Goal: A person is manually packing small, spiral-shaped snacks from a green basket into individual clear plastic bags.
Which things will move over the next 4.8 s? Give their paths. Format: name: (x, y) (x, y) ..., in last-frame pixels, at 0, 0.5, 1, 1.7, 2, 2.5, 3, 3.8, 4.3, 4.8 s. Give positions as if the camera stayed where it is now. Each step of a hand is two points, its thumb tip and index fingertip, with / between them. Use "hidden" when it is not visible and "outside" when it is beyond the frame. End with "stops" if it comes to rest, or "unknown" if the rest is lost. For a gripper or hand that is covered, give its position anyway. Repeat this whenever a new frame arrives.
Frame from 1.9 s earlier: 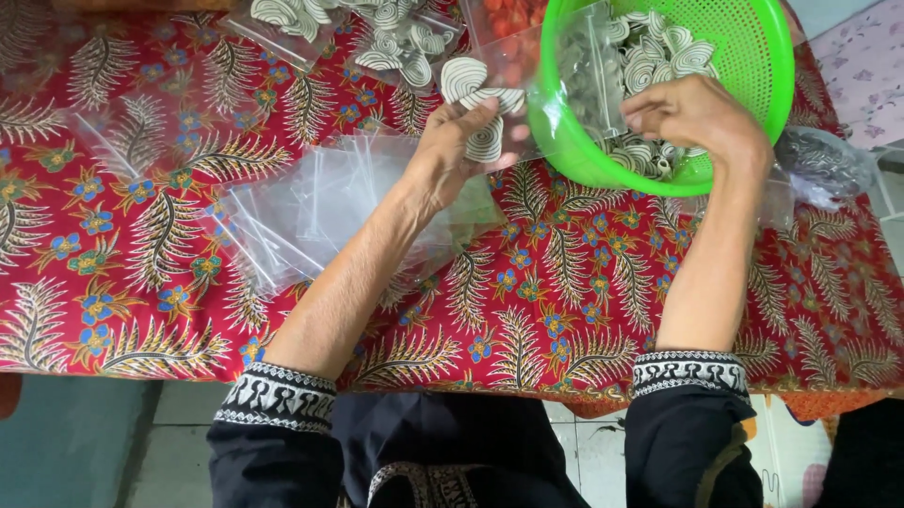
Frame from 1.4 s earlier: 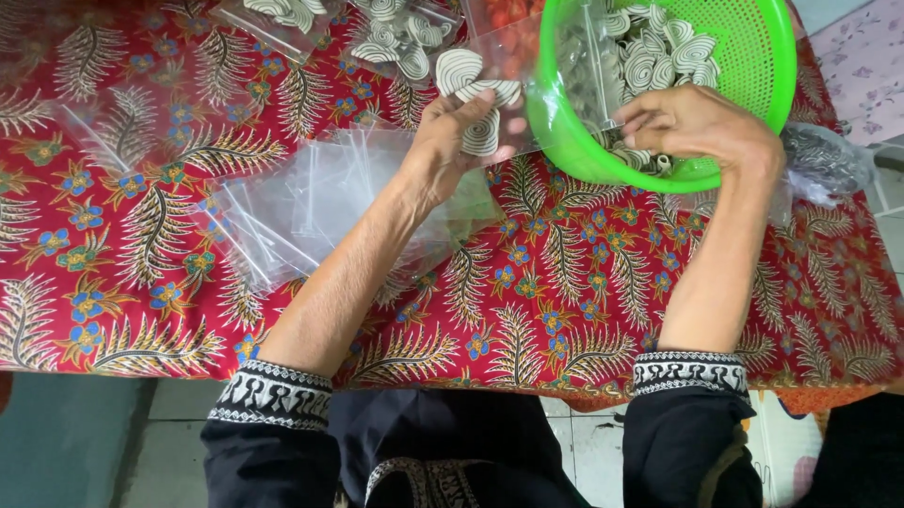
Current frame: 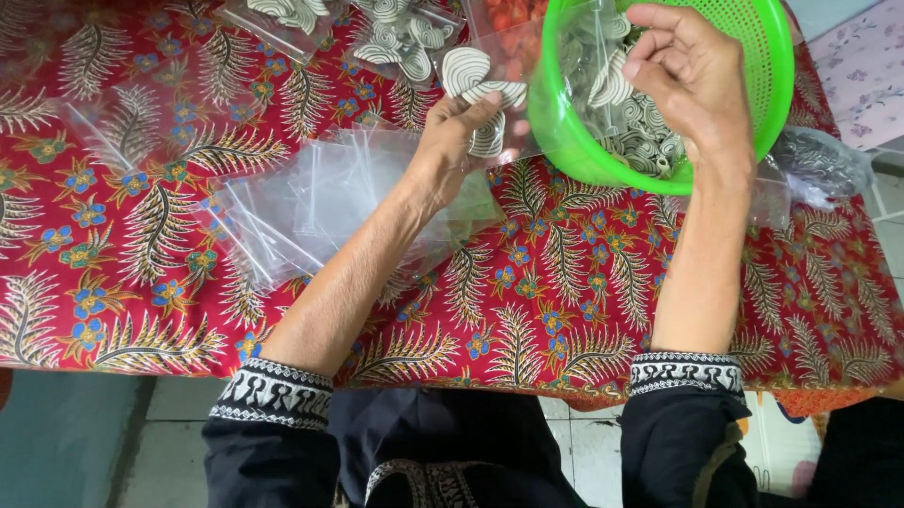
clear plastic zip bag with snacks: (534, 85) (534, 84) (535, 84) (534, 86) (535, 86) (537, 87) (540, 94) (540, 107) stops
spiral-striped snack: (610, 82) (523, 115) (522, 116) (522, 118) (523, 118) (526, 120) (526, 121) (527, 127) stops
spiral-striped snack: hidden hidden hidden hidden (667, 78) (636, 44) (599, 54) (566, 109) (559, 84) (543, 76)
left hand: (503, 98)/(510, 97) (502, 95)/(496, 100) (503, 97)/(497, 102) (501, 99)/(494, 101) (502, 99)/(494, 101) (502, 100)/(488, 109) (503, 102)/(494, 111) (508, 107)/(500, 114) (513, 111)/(516, 119) (517, 115)/(515, 113)
right hand: (627, 69)/(629, 17) (630, 50)/(625, 17) (656, 35)/(646, 11) (665, 137)/(641, 119) (694, 74)/(678, 45) (646, 39)/(652, 12) (621, 57)/(623, 21) (614, 68)/(600, 32) (593, 94)/(595, 17) (581, 105)/(582, 22)

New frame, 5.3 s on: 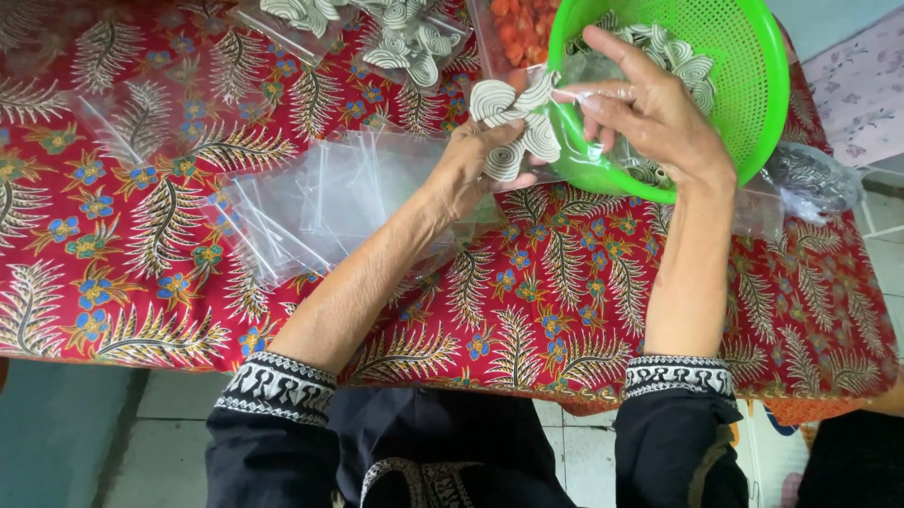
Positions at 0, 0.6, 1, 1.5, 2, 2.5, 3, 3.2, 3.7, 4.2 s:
clear plastic zip bag with snacks: (551, 119) (547, 119) (537, 102) stops
spiral-striped snack: (541, 138) (537, 139) (525, 125) stops
spiral-striped snack: (535, 92) (530, 96) (514, 83) stops
spiral-striped snack: hidden hidden hidden hidden hidden hidden hidden hidden (653, 73) (624, 85)
left hand: (524, 124)/(524, 126) (521, 117)/(523, 123) (506, 106)/(502, 112) (504, 106)/(510, 110) (504, 107)/(509, 113) (506, 106)/(510, 114) (506, 108)/(510, 115) (507, 108)/(509, 113) (507, 106)/(502, 109) (506, 107)/(500, 109)
right hand: (587, 107)/(590, 35) (590, 103)/(593, 31) (667, 78)/(642, 63) (637, 154)/(614, 128) (632, 158)/(623, 132) (646, 158)/(615, 127) (615, 116)/(608, 101) (633, 115)/(615, 110) (666, 65)/(668, 40) (639, 79)/(637, 60)

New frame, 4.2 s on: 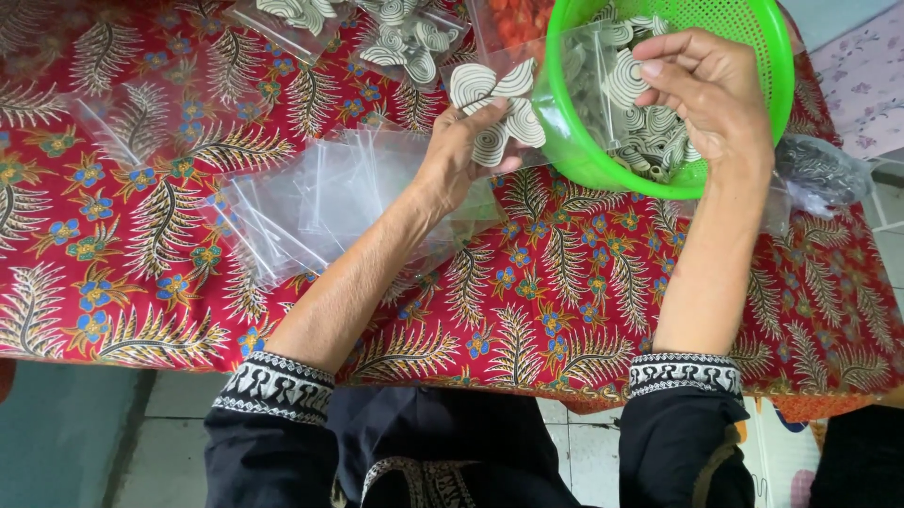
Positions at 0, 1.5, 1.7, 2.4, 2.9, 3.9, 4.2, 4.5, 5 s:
spiral-striped snack: (524, 124) (527, 127) (525, 127) (530, 134) stops
spiral-striped snack: (516, 79) (521, 82) (520, 80) (529, 88) (530, 91) (525, 88) stops
spiral-striped snack: (626, 78) (582, 127) (562, 134) (570, 145) (569, 153) (570, 146) stops
left hand: (505, 102)/(500, 105) (511, 103)/(493, 112) (509, 103)/(496, 110) (521, 113)/(524, 115) (523, 119)/(524, 116) (528, 139)/(522, 123) stops
right hand: (640, 71)/(638, 52) (630, 67)/(625, 32) (620, 78)/(619, 28) (603, 110)/(609, 21) (577, 143)/(577, 35) (659, 74)/(641, 63) (652, 143)/(621, 94) (646, 151)/(614, 96) (642, 112)/(616, 99)

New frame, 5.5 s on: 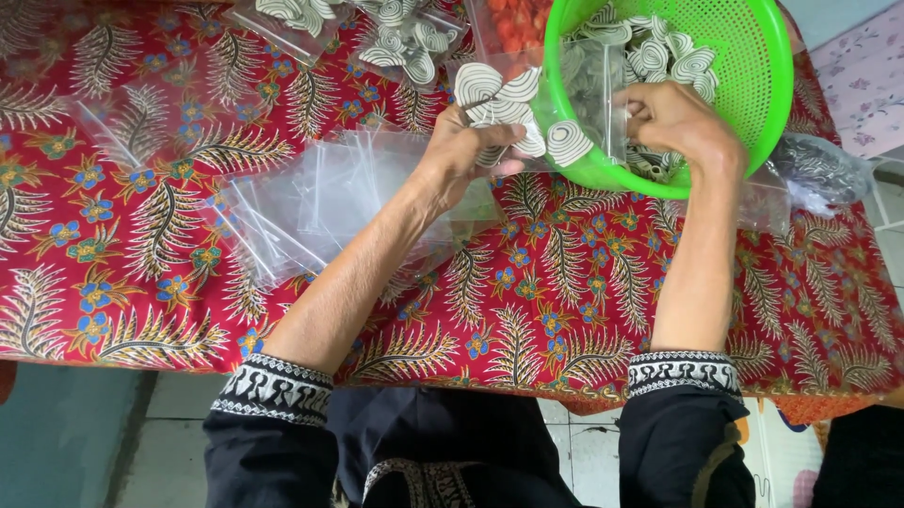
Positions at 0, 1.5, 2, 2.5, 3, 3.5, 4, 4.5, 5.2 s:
spiral-striped snack: hidden (597, 93) (586, 104) (566, 103) (565, 101) stops
right hand: (624, 138)/(608, 108) (621, 89)/(621, 34) (617, 99)/(611, 42) (604, 102)/(610, 19) (612, 84)/(625, 3) (638, 108)/(617, 73) (637, 154)/(609, 84) (639, 147)/(615, 98) (656, 87)/(642, 70)

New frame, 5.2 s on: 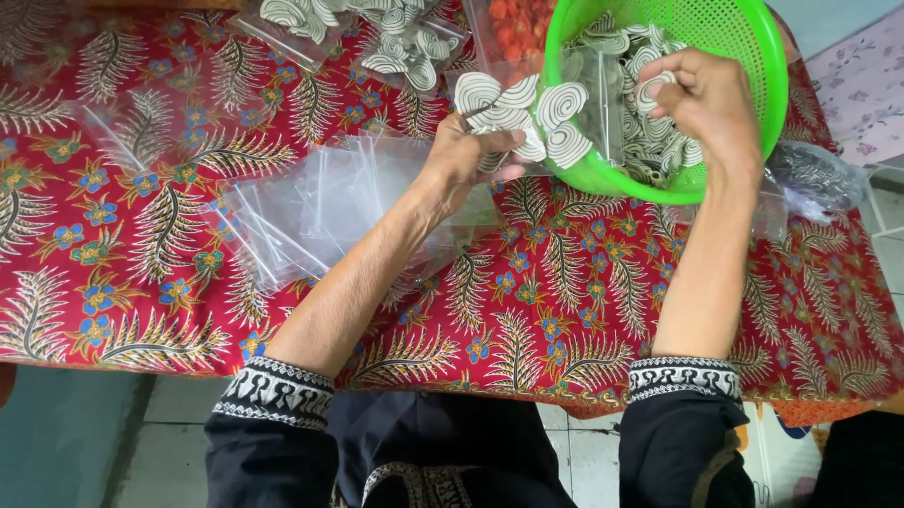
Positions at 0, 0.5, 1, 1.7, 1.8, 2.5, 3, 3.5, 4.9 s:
spiral-striped snack: (561, 103) (561, 104) (561, 103) (562, 105) (562, 105) (561, 103) (554, 100) (550, 101) (541, 100)
spiral-striped snack: (651, 93) (624, 99) (628, 98) (618, 95) (613, 91) (603, 69) (581, 68) (564, 67) (547, 65)
right hand: (655, 94)/(641, 77) (627, 98)/(633, 75) (633, 90)/(636, 68) (626, 86)/(634, 56) (623, 83)/(630, 55) (621, 63)/(627, 47) (615, 58)/(623, 34) (610, 68)/(614, 32) (646, 158)/(610, 122)

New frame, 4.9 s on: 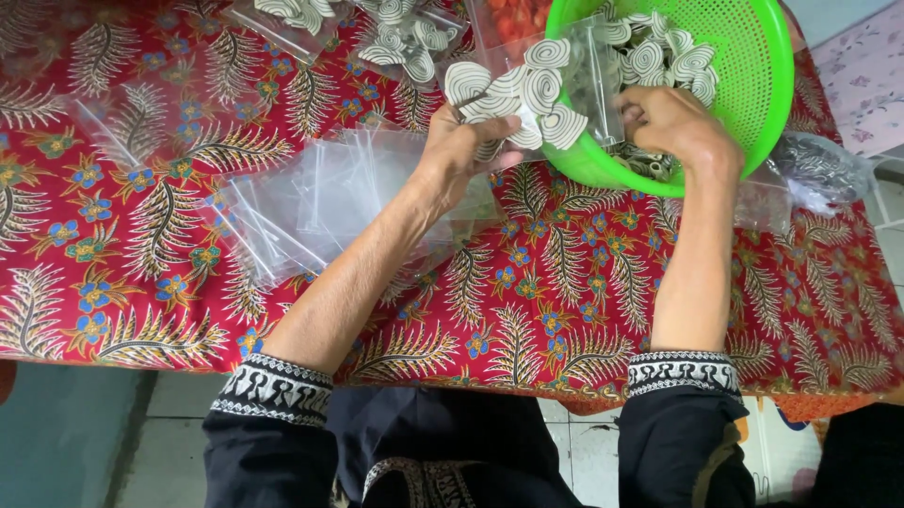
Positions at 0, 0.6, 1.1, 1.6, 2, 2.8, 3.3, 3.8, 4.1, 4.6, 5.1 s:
spiral-striped snack: hidden hidden hidden hidden hidden hidden hidden hidden (630, 80) (624, 74) (601, 84)
right hand: (648, 149)/(611, 113) (634, 154)/(618, 127) (636, 158)/(622, 128) (654, 159)/(616, 123) (660, 143)/(622, 88) (662, 135)/(627, 115) (640, 125)/(619, 97) (643, 98)/(623, 82) (651, 88)/(640, 58) (635, 79)/(637, 52) (617, 90)/(620, 50)

